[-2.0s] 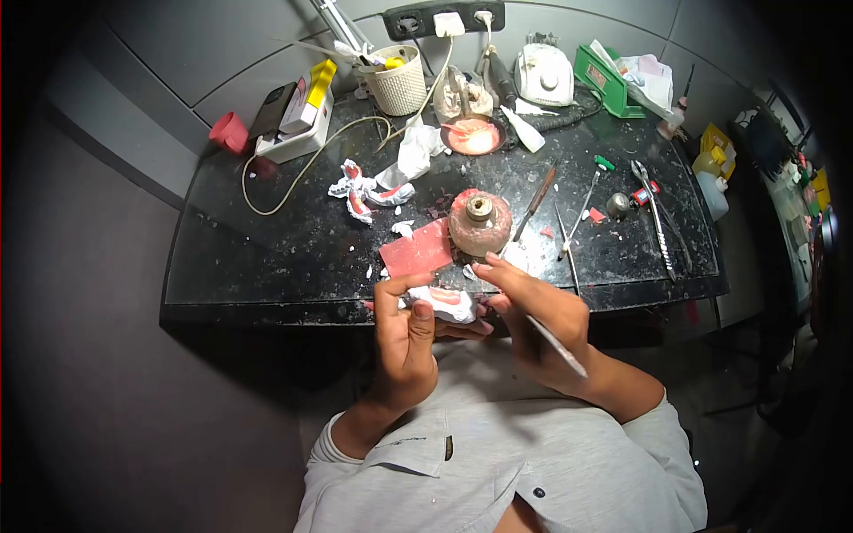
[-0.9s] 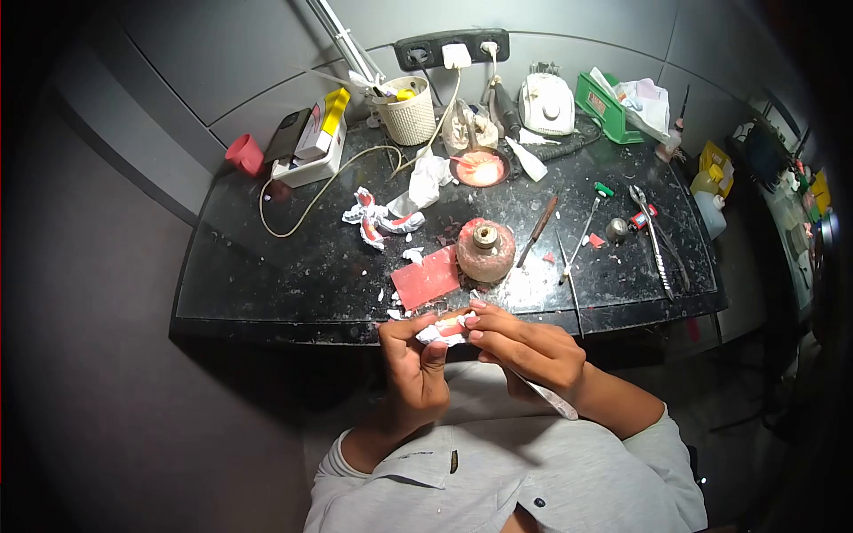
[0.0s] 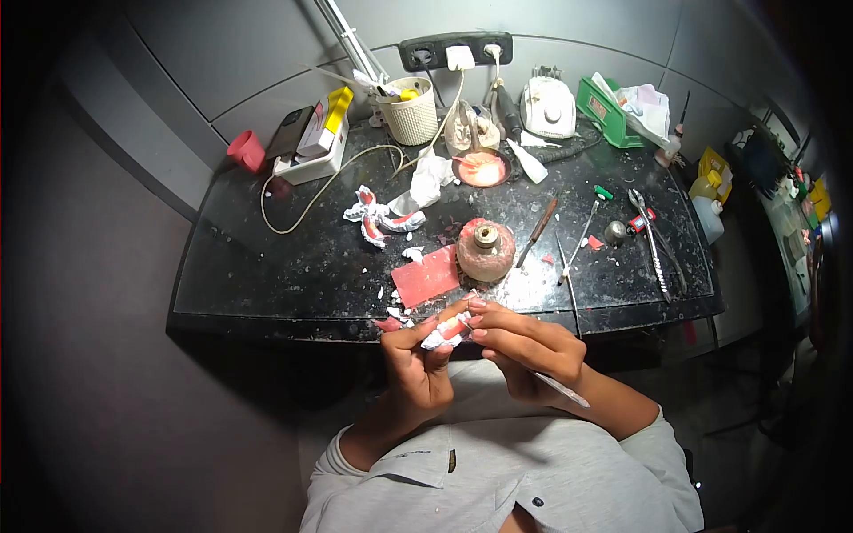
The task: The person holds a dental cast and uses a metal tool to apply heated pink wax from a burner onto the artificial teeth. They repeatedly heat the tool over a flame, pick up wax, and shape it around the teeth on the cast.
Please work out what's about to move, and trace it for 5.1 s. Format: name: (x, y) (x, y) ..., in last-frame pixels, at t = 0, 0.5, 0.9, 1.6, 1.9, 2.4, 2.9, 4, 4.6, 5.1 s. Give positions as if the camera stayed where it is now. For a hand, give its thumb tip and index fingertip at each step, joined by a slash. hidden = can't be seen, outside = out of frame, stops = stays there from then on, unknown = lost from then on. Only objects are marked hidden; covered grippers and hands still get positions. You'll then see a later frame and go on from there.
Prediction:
metal wax carving tool: (537, 374) (538, 371) (538, 367) (535, 375) (535, 375) (558, 351) (532, 382) (530, 386) (535, 375) (536, 374)
right hand: (483, 346)/(479, 329) (486, 345)/(482, 330) (486, 345)/(482, 328) (484, 352)/(479, 334) (491, 345)/(477, 331) (499, 326)/(497, 306) (479, 357)/(472, 324) (475, 362)/(467, 342) (481, 352)/(476, 340) (483, 352)/(480, 335)

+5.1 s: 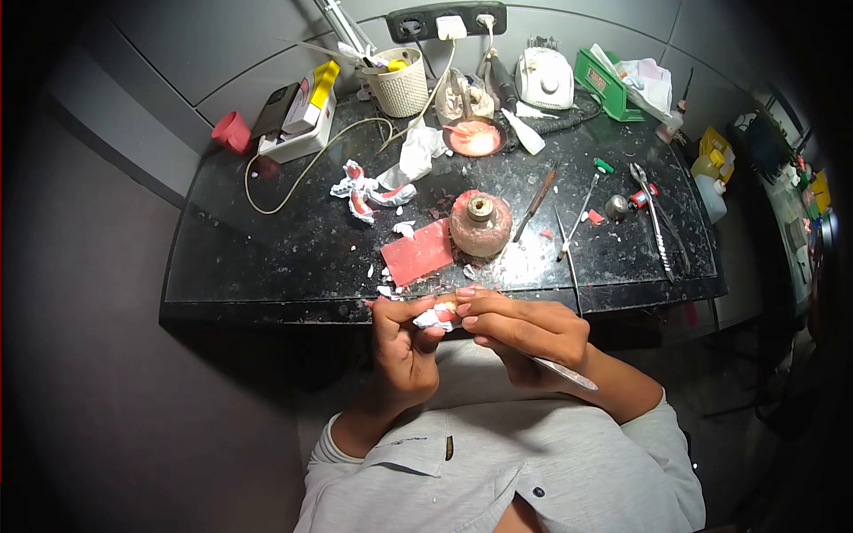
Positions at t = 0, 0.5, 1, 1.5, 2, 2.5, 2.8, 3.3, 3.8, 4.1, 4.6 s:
white dental cast with pink wax and teeth: (439, 316) (448, 311) (450, 318) (449, 319) (449, 320) (449, 320) (456, 318) (447, 307) (445, 301) (449, 300) (444, 311)
metal wax carving tool: (536, 358) (532, 324) (535, 309) (534, 307) (532, 305) (535, 300) (546, 281) (587, 279) (574, 294) (566, 316) (533, 374)
left hand: (441, 328)/(428, 303) (427, 303)/(439, 268) (427, 305)/(448, 279) (428, 305)/(449, 280) (429, 305)/(448, 280) (427, 303)/(449, 280) (429, 302)/(449, 277) (419, 289)/(436, 271) (419, 291)/(433, 261) (434, 304)/(425, 274) (454, 326)/(420, 308)
right hand: (479, 334)/(475, 316) (483, 313)/(478, 296) (486, 309)/(471, 298) (485, 310)/(471, 299) (486, 311)/(471, 302) (488, 312)/(473, 304) (513, 284)/(498, 275) (538, 278)/(533, 272) (526, 294)/(526, 280) (509, 309)/(515, 293) (483, 332)/(476, 315)

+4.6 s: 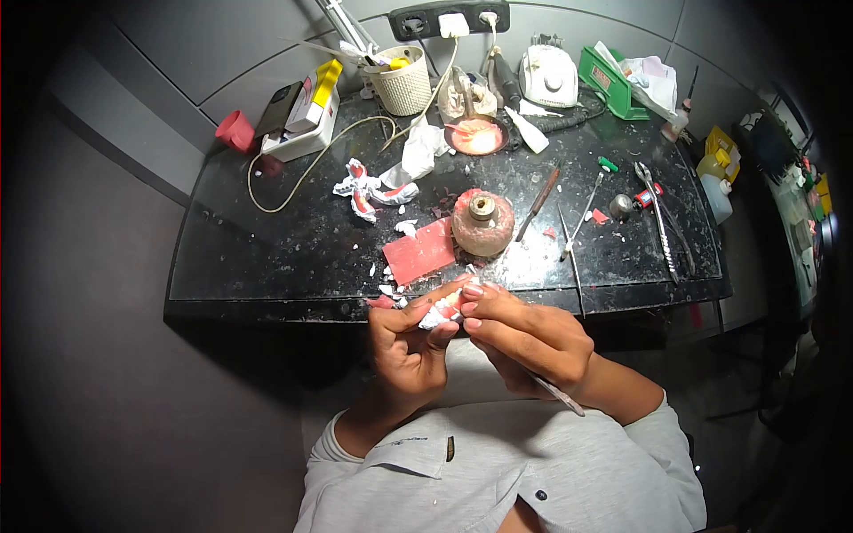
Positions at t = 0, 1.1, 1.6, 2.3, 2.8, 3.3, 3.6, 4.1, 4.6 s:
metal wax carving tool: (532, 376) (553, 365) (531, 375) (537, 365) (539, 359) (536, 354) (534, 343) (542, 309) (545, 308)
left hand: (453, 326)/(420, 308) (460, 328)/(427, 318) (459, 328)/(427, 320) (451, 336)/(422, 317) (443, 333)/(418, 310) (442, 323)/(422, 306) (450, 322)/(435, 302) (433, 311)/(440, 292) (429, 308)/(439, 288)
right hand: (483, 332)/(475, 316) (489, 331)/(489, 311) (479, 335)/(474, 320) (480, 334)/(478, 317) (487, 331)/(479, 316) (492, 327)/(483, 312) (496, 324)/(485, 297) (492, 313)/(477, 301) (498, 316)/(485, 309)

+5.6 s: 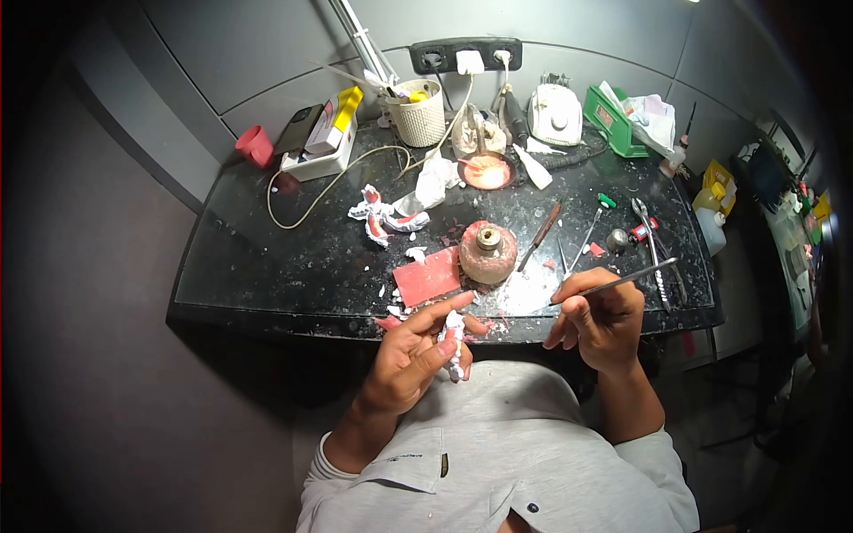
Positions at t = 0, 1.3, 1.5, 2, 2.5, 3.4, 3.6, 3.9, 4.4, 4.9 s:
white dental cast with pink wax and teeth: (453, 345) (447, 341) (446, 341) (446, 339) (453, 327) (456, 342) (459, 343) (460, 335) (453, 335) (450, 337)
metal wax carving tool: (613, 282) (529, 383) (528, 381) (528, 381) (543, 366) (541, 361) (548, 351) (586, 329) (549, 380) (532, 387)
left hand: (450, 338)/(465, 293) (476, 360)/(441, 321) (476, 359)/(441, 320) (476, 360)/(442, 320) (468, 347)/(446, 301) (438, 330)/(462, 297) (442, 331)/(462, 298) (457, 344)/(450, 299) (466, 356)/(432, 322) (466, 356)/(429, 328)
right hand: (568, 296)/(561, 298) (483, 361)/(476, 342) (482, 358)/(478, 338) (479, 356)/(479, 333) (495, 342)/(490, 331) (488, 349)/(485, 335) (497, 330)/(495, 314) (546, 313)/(542, 297) (494, 353)/(494, 332) (484, 357)/(482, 335)

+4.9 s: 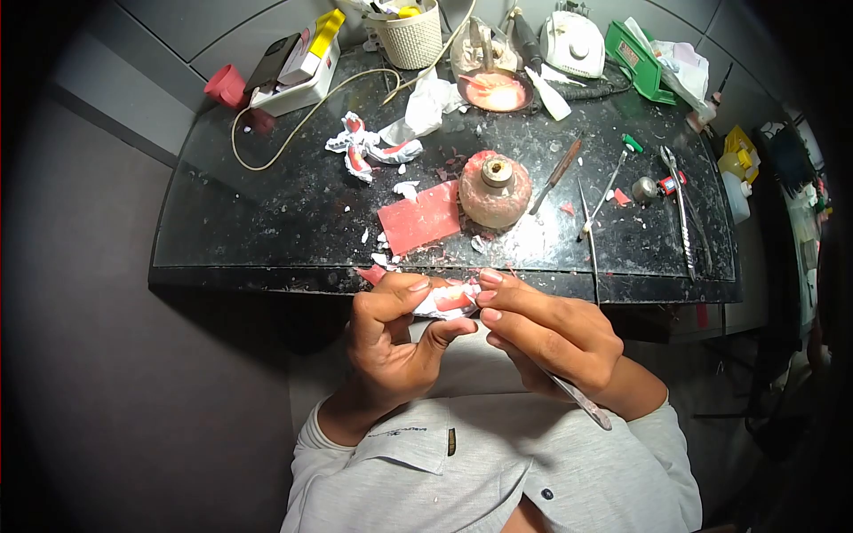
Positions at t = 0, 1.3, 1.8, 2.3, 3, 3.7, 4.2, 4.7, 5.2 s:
white dental cast with pink wax and teeth: (448, 301) (451, 300) (450, 296) (444, 278) (450, 285) (452, 287) (435, 276) (452, 313) (462, 324)
metal wax carving tool: (550, 376) (556, 369) (559, 365) (573, 322) (572, 342) (569, 316) (566, 339) (551, 334) (558, 326)
left hand: (467, 325)/(420, 291) (467, 321)/(427, 293) (462, 317)/(420, 288) (436, 286)/(418, 224) (449, 299)/(444, 220) (424, 291)/(464, 242) (361, 256)/(446, 248) (410, 249)/(458, 274) (431, 251)/(469, 277)
right hand: (491, 329)/(491, 305) (501, 318)/(493, 303) (505, 299)/(500, 283) (512, 307)/(509, 291) (509, 321)/(506, 301) (509, 298)/(501, 274) (498, 325)/(491, 297) (493, 334)/(494, 310) (503, 321)/(499, 306)

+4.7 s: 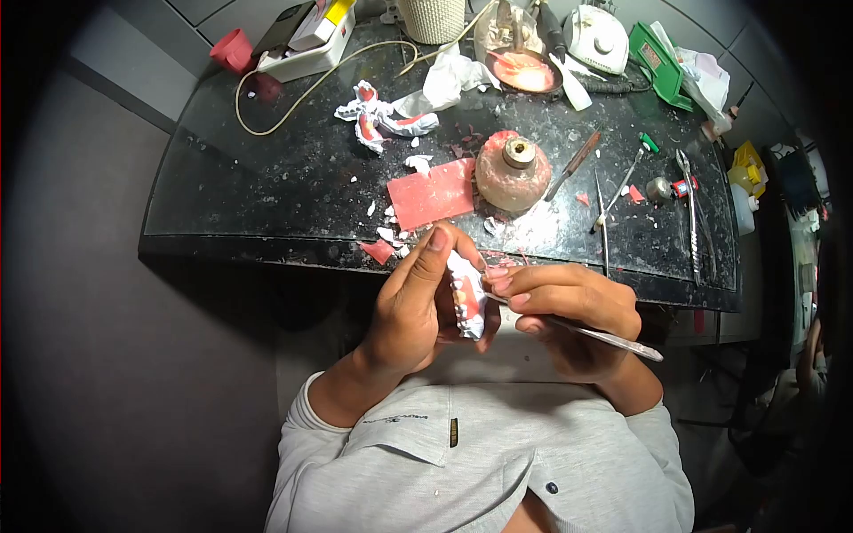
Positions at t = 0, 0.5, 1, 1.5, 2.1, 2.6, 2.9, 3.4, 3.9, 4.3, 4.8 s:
white dental cast with pink wax and teeth: (467, 296) (476, 309) (472, 313) (472, 314) (469, 313) (466, 305) (463, 295) (464, 299) (463, 298) (460, 291) (457, 233)
metal wax carving tool: (573, 325) (579, 317) (574, 316) (576, 315) (576, 315) (587, 300) (646, 287) (560, 326) (558, 335) (574, 325) (717, 248)
left hand: (427, 224)/(476, 255) (449, 228)/(486, 259) (455, 233)/(489, 264) (453, 234)/(490, 266) (450, 235)/(487, 266) (441, 227)/(480, 261) (454, 234)/(490, 257) (461, 243)/(490, 257) (456, 235)/(488, 260) (455, 232)/(488, 254) (458, 255)/(433, 172)
right hand: (512, 321)/(517, 296) (521, 308)/(520, 292) (520, 312)/(519, 297) (518, 317)/(516, 303) (515, 313)/(514, 298) (547, 312)/(538, 287) (633, 312)/(610, 273) (511, 306)/(507, 290) (507, 315)/(503, 297) (523, 314)/(515, 295) (702, 241)/(683, 213)

